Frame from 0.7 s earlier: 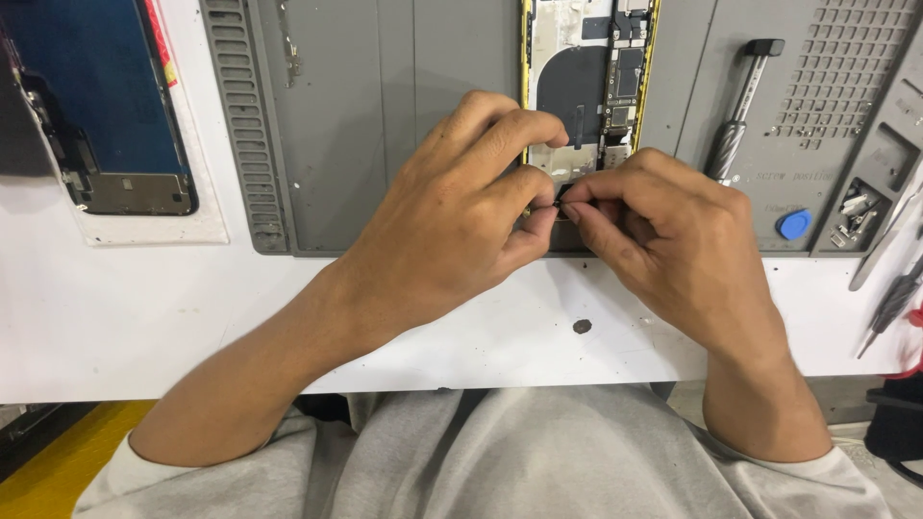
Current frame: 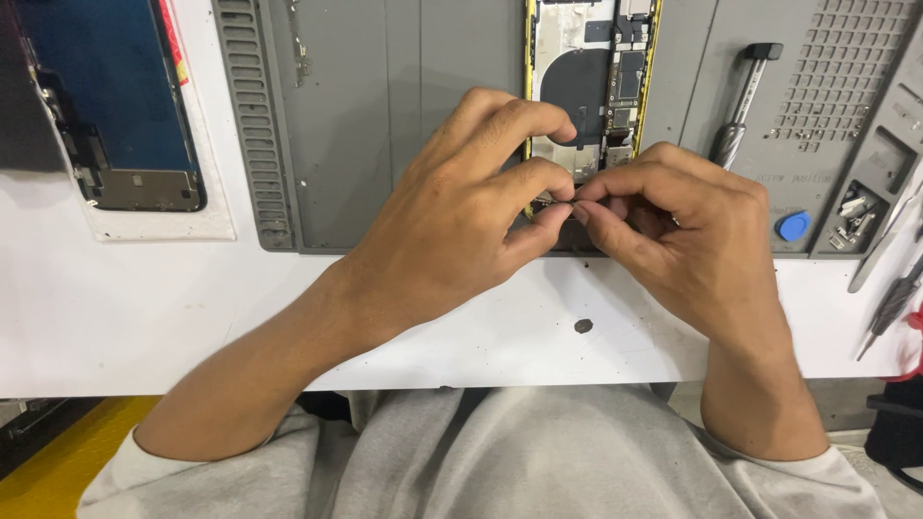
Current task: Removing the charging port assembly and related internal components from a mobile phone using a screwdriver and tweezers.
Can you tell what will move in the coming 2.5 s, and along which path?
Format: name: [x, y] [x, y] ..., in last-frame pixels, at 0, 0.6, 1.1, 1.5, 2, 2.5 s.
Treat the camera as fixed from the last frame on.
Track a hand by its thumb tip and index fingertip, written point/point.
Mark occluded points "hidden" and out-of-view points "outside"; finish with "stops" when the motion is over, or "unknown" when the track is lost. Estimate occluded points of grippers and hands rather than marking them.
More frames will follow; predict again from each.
small black phone bracket: [568, 203] outside outside stops
left hand: [567, 200]/[551, 199] outside outside [560, 193]/[544, 195] [556, 191]/[547, 190] [573, 215]/[573, 184]
right hand: [576, 205]/[584, 197] [656, 163]/[654, 167] [652, 160]/[655, 159] [608, 206]/[611, 190] [674, 178]/[682, 173] [707, 126]/[751, 111]

